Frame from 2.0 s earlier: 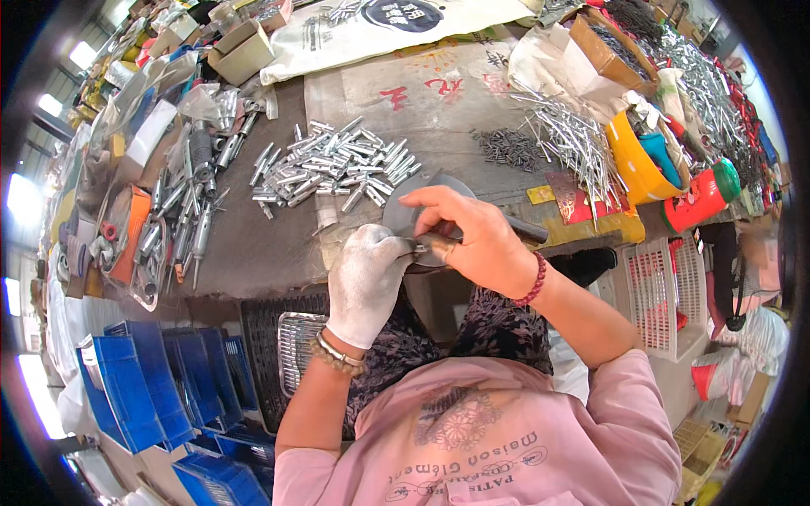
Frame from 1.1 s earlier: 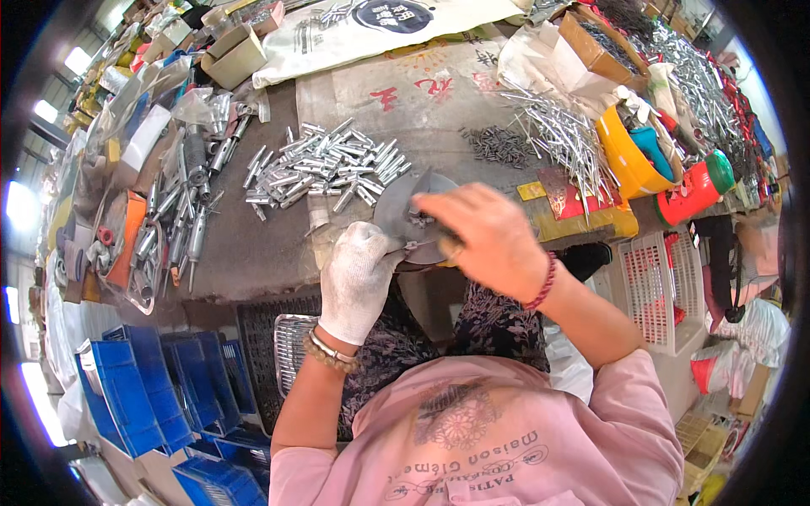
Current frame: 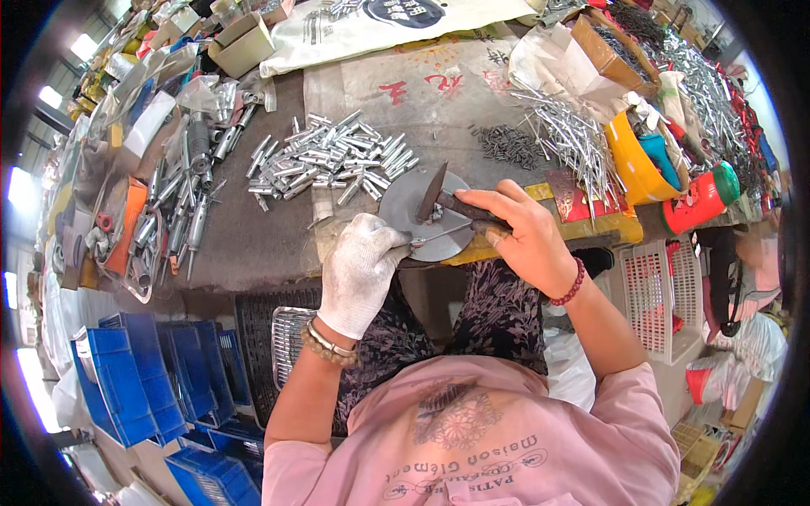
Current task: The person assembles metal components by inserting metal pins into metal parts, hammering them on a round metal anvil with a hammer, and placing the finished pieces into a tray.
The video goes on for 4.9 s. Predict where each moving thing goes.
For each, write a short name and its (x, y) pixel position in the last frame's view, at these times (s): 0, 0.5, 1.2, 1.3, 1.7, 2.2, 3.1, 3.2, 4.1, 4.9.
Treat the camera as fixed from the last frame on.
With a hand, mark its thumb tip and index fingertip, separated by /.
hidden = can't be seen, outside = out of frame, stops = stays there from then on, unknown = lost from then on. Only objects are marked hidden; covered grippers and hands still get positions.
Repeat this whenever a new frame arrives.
hammer with dark handle: (456, 205) (467, 189) (467, 189) (467, 189) (467, 189) (467, 189) (465, 188) (460, 194) (436, 238) (455, 199)
silver metal socket with thin rod: (420, 240) (419, 249) (419, 244) (417, 244) (409, 244) (418, 243) (417, 244) (417, 244) (406, 248) (422, 244)
right hand: (490, 235)/(464, 194) (464, 157)/(457, 145) (443, 241)/(437, 230) (442, 246)/(431, 232) (431, 248)/(429, 244) (484, 231)/(473, 222) (488, 210)/(469, 187) (494, 215)/(471, 190) (489, 266)/(444, 239) (479, 242)/(471, 233)

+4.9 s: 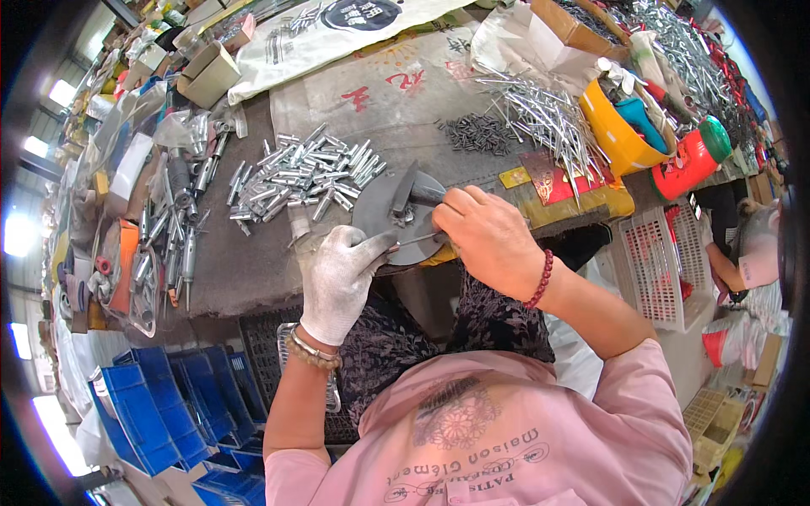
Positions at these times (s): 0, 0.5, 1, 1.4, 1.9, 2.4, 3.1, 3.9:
hammer with dark handle: (427, 195) (422, 196) (444, 194) (424, 217) (417, 229) (439, 198) stops
silver metal socket with thin rod: (400, 244) (387, 246) (418, 239) (388, 242) (396, 248) (399, 254) (342, 306) (306, 382)
left hand: (383, 258)/(391, 239) (380, 252)/(383, 245) (386, 256)/(406, 234) (379, 254)/(376, 243) (386, 261)/(380, 255) (386, 261)/(378, 244) (346, 314)/(317, 292) (309, 380)/(298, 381)
right hand: (458, 235)/(447, 227) (451, 236)/(443, 231) (483, 216)/(457, 185) (471, 236)/(431, 200) (463, 251)/(421, 223) (445, 291)/(442, 270) (441, 328)/(414, 296) (443, 323)/(417, 300)

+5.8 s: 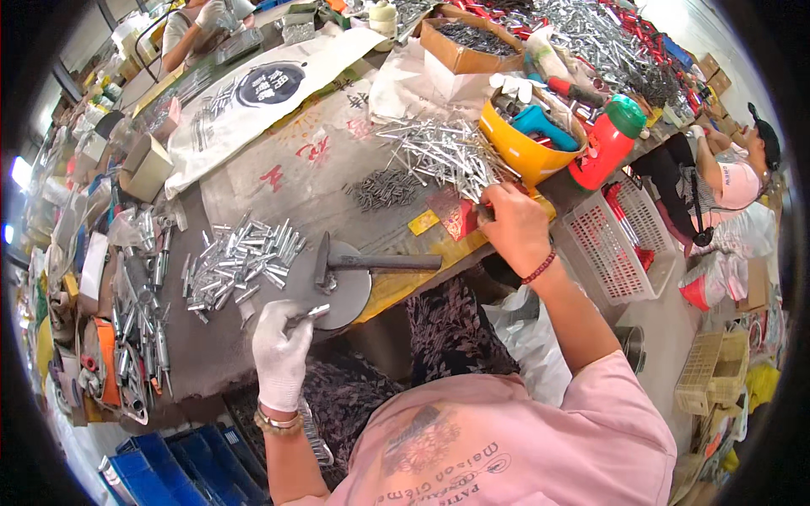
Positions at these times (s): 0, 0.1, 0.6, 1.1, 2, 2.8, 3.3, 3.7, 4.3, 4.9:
hammer with dark handle: (364, 262) (364, 262) (364, 262) (364, 262) (364, 262) (364, 262) (364, 262) (353, 258) (344, 274) (361, 268)
thin silver metal rod: hidden (468, 206) (348, 297) (346, 302) (356, 294) hidden hidden (360, 295) (353, 299) (356, 331)
left hand: (304, 323)/(302, 312) (309, 319)/(306, 313) (323, 318)/(316, 309) (322, 320)/(318, 314) (326, 319)/(323, 313) (327, 317)/(324, 314) (328, 317)/(324, 312) (325, 320)/(321, 311) (326, 319)/(321, 313) (316, 334)/(294, 311)
right hand: (479, 214)/(485, 202) (475, 219)/(478, 207) (382, 300)/(374, 291) (377, 305)/(360, 293) (375, 211)/(370, 205) (354, 304)/(334, 300) (355, 301)/(335, 297) (391, 269)/(366, 246) (384, 289)/(345, 271) (381, 353)/(367, 340)

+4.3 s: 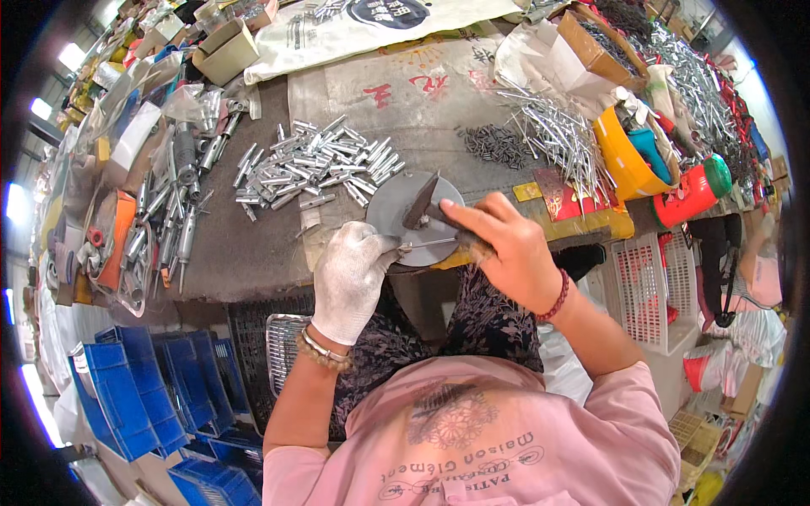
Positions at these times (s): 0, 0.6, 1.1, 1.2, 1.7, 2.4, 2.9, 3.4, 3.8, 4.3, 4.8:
silver cylindrical metal socket: (402, 248) (401, 244) (384, 265) (358, 276) (293, 386) hidden hidden hidden hidden hidden hidden
thin silver metal rod: (433, 243) (422, 277) (406, 302) (386, 317) hidden hidden hidden hidden hidden hidden hidden
silver cylindrical metal socket: hidden hidden hidden hidden hidden hidden hidden (334, 221) (389, 243) (396, 246) (399, 248)
thin silver metal rod: hidden hidden hidden hidden hidden hidden hidden hidden (573, 196) (526, 208) (426, 246)
left hand: (394, 255)/(394, 246) (379, 267)/(366, 236) (393, 290)/(364, 253) (368, 298)/(340, 267) (302, 382)/(289, 382) (237, 364)/(234, 360) (309, 214)/(310, 204) (328, 225)/(326, 200) (378, 249)/(382, 235) (392, 253)/(388, 245) (393, 256)/(387, 249)
right hand: (472, 242)/(445, 209) (441, 309)/(431, 291) (429, 332)/(412, 306) (435, 334)/(411, 308) (428, 341)/(405, 323) (421, 339)/(405, 324) (443, 323)/(429, 303) (568, 209)/(580, 200) (568, 205)/(579, 196) (534, 225)/(540, 212) (458, 252)/(455, 248)

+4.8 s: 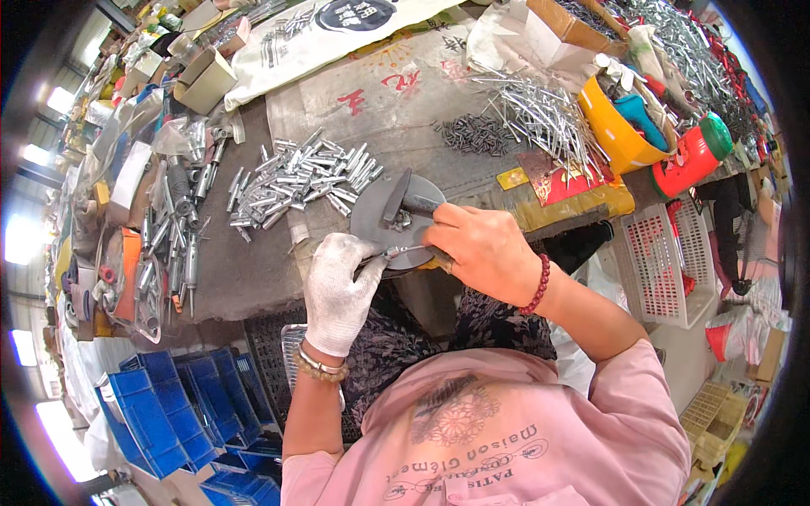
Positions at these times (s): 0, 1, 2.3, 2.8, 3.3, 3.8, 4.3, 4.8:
thin silver metal rod: (413, 248) (408, 252) (429, 243) hidden hidden hidden hidden hidden
right hand: (446, 250)/(442, 247) (430, 248)/(421, 245) (461, 164)/(464, 150) (412, 251)/(401, 238) (420, 255)/(409, 242) (411, 259)/(409, 254) stops

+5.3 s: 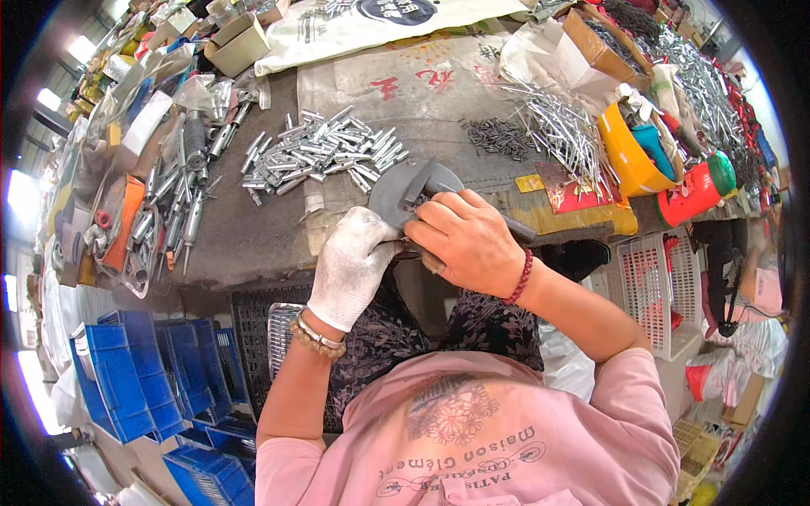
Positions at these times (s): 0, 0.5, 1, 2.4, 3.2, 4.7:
hammer with dark handle: (438, 186) (442, 192) (441, 217) (470, 184) stops
left hand: (391, 252)/(391, 243) (396, 251)/(391, 243) (400, 246)/(393, 239) (397, 244)/(404, 228) stops
right hand: (424, 250)/(419, 234) (471, 221)/(463, 182) (487, 250)/(451, 212) (458, 234)/(449, 221) (467, 235)/(460, 227) (477, 234)/(467, 224)

